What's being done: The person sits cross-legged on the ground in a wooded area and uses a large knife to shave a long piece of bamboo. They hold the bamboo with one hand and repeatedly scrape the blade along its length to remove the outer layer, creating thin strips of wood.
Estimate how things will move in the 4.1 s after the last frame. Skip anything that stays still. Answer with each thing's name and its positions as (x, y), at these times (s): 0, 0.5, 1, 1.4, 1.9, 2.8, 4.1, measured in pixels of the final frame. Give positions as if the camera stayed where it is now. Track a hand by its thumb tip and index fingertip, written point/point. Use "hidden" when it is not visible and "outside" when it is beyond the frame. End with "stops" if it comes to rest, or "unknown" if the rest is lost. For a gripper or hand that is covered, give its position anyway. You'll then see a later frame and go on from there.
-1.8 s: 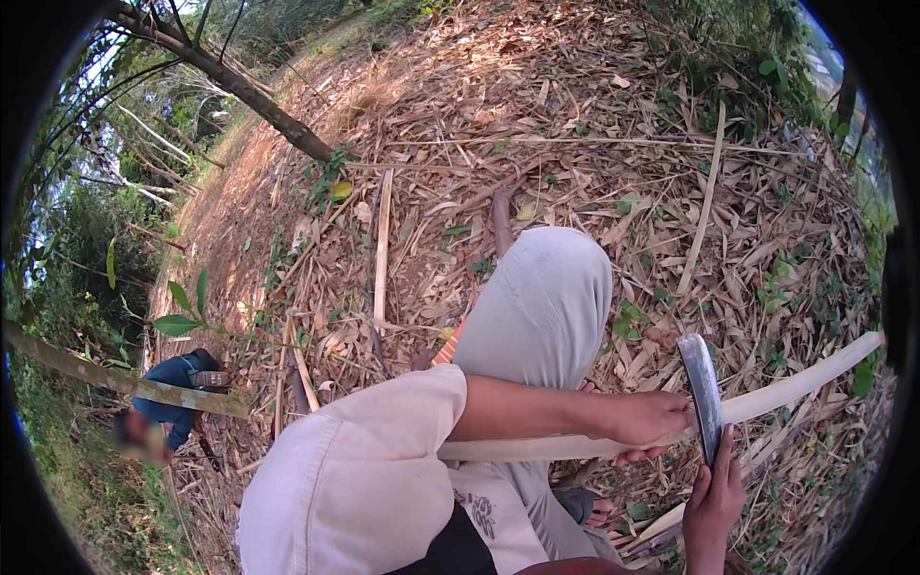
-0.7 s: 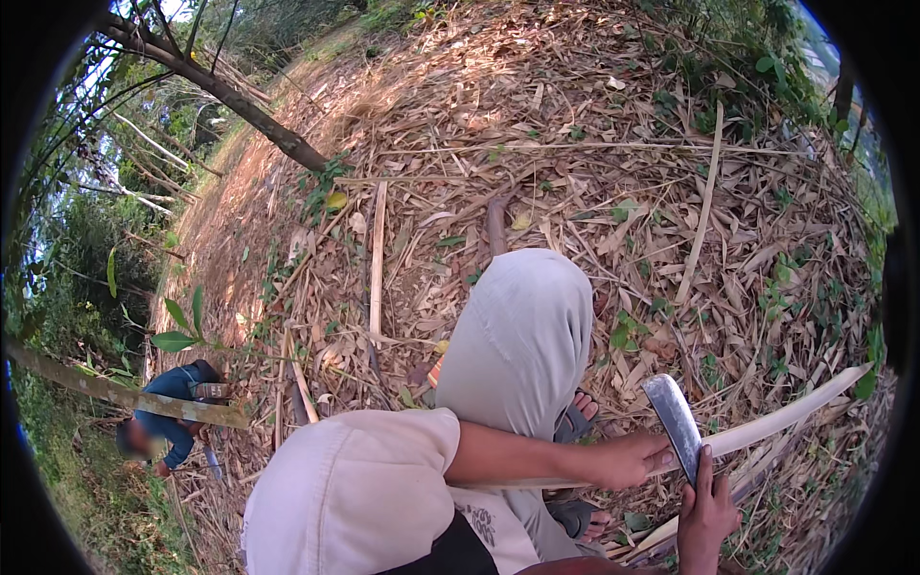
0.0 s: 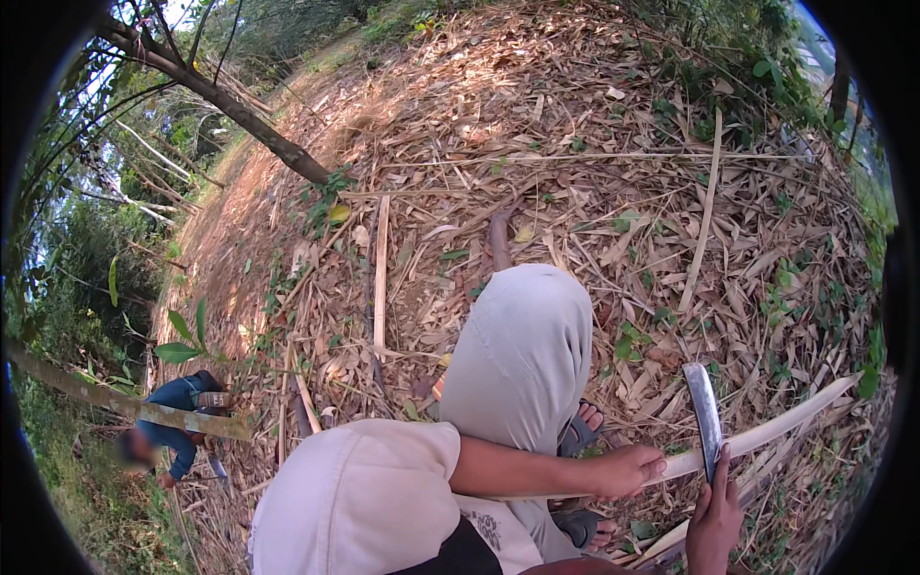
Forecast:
large knife with reddish handle: (712, 440) (746, 440) (784, 430) (664, 459) (729, 445) (669, 464) (802, 446)
long pale bamboo strip: (687, 461) (686, 471) (710, 453) (715, 438) (734, 423) (718, 430) (708, 446)
left hand: (665, 464)/(655, 477) (658, 474)/(648, 482) (647, 462)/(630, 483) (640, 453)/(627, 474) (634, 444)/(621, 465) (631, 445)/(621, 463) (617, 453)/(600, 468)
right hand: (714, 487)/(733, 450) (734, 484)/(760, 448) (757, 475)/(788, 443) (651, 496)/(679, 455) (709, 475)/(742, 437) (650, 493)/(683, 451) (783, 467)/(804, 445)

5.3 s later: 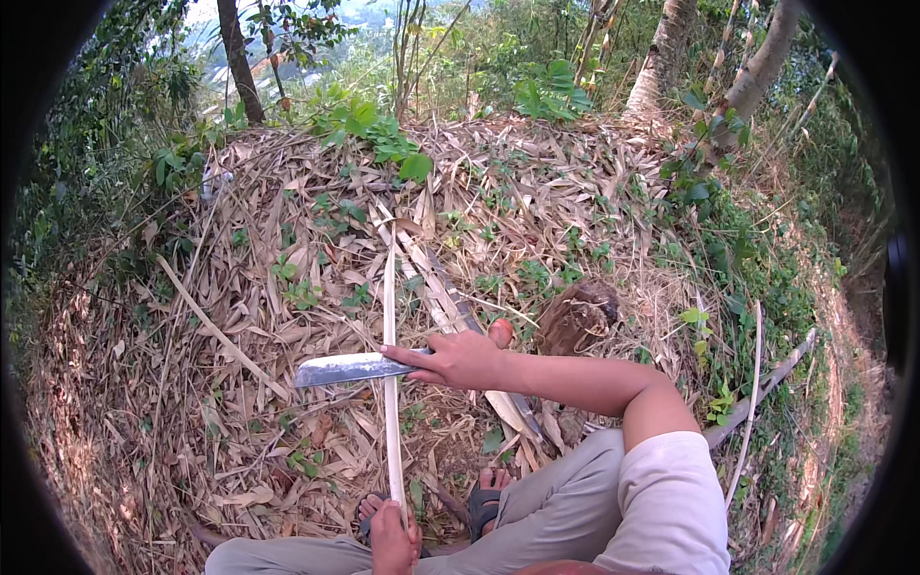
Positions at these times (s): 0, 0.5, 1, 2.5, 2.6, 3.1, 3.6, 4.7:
large knife with reddish handle: (388, 364) (360, 276) (394, 333) (389, 403) (406, 377) (394, 423) (381, 408) (425, 383)
long pale bamboo strip: (392, 417) (353, 383) (379, 409) (403, 368) (413, 385) (407, 404) (394, 394) (431, 402)
left hand: (390, 502)/(407, 515) (344, 493)/(362, 513) (354, 523)/(372, 546) (393, 409)/(408, 431) (402, 426)/(415, 443) (397, 447)/(414, 464) (385, 438)/(404, 461) (416, 461)/(433, 484)
right hand: (414, 380)/(387, 348) (384, 321)/(362, 278) (420, 350)/(402, 314) (428, 418)/(398, 380) (445, 397)/(422, 361) (432, 440)/(406, 401) (417, 422)/(389, 388) (462, 409)/(440, 369)

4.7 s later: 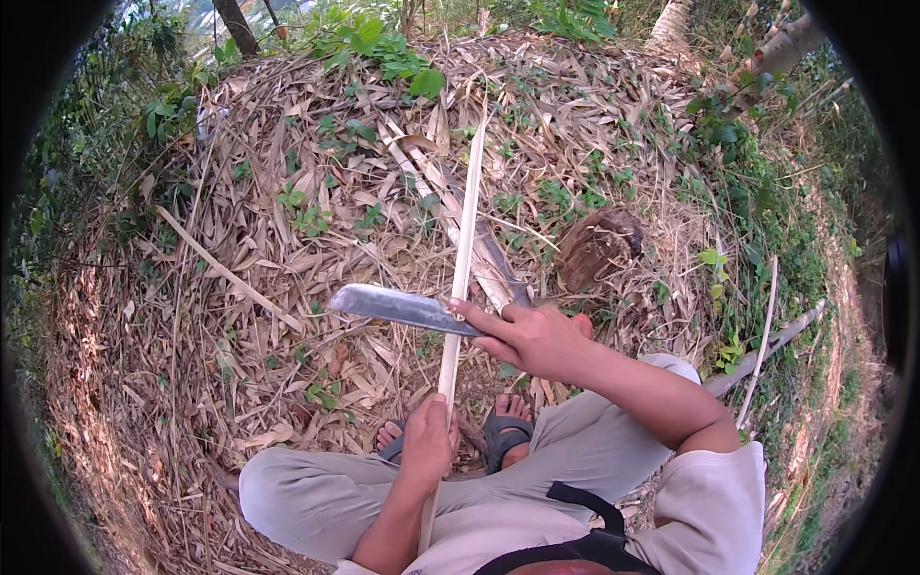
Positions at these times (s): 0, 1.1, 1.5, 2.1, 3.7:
large knife with reddish handle: (448, 316) (441, 368) (482, 249) (464, 258) (406, 311)
long pale bamboo strip: (453, 333) (443, 352) (468, 353) (469, 355) (386, 315)
left hand: (438, 396)/(455, 420) (429, 406)/(446, 428) (446, 420)/(459, 443) (447, 431)/(458, 454) (429, 358)/(411, 369)
right hand: (486, 343)/(464, 301) (479, 381)/(445, 347) (510, 284)/(493, 245) (500, 285)/(480, 246) (395, 287)/(388, 300)

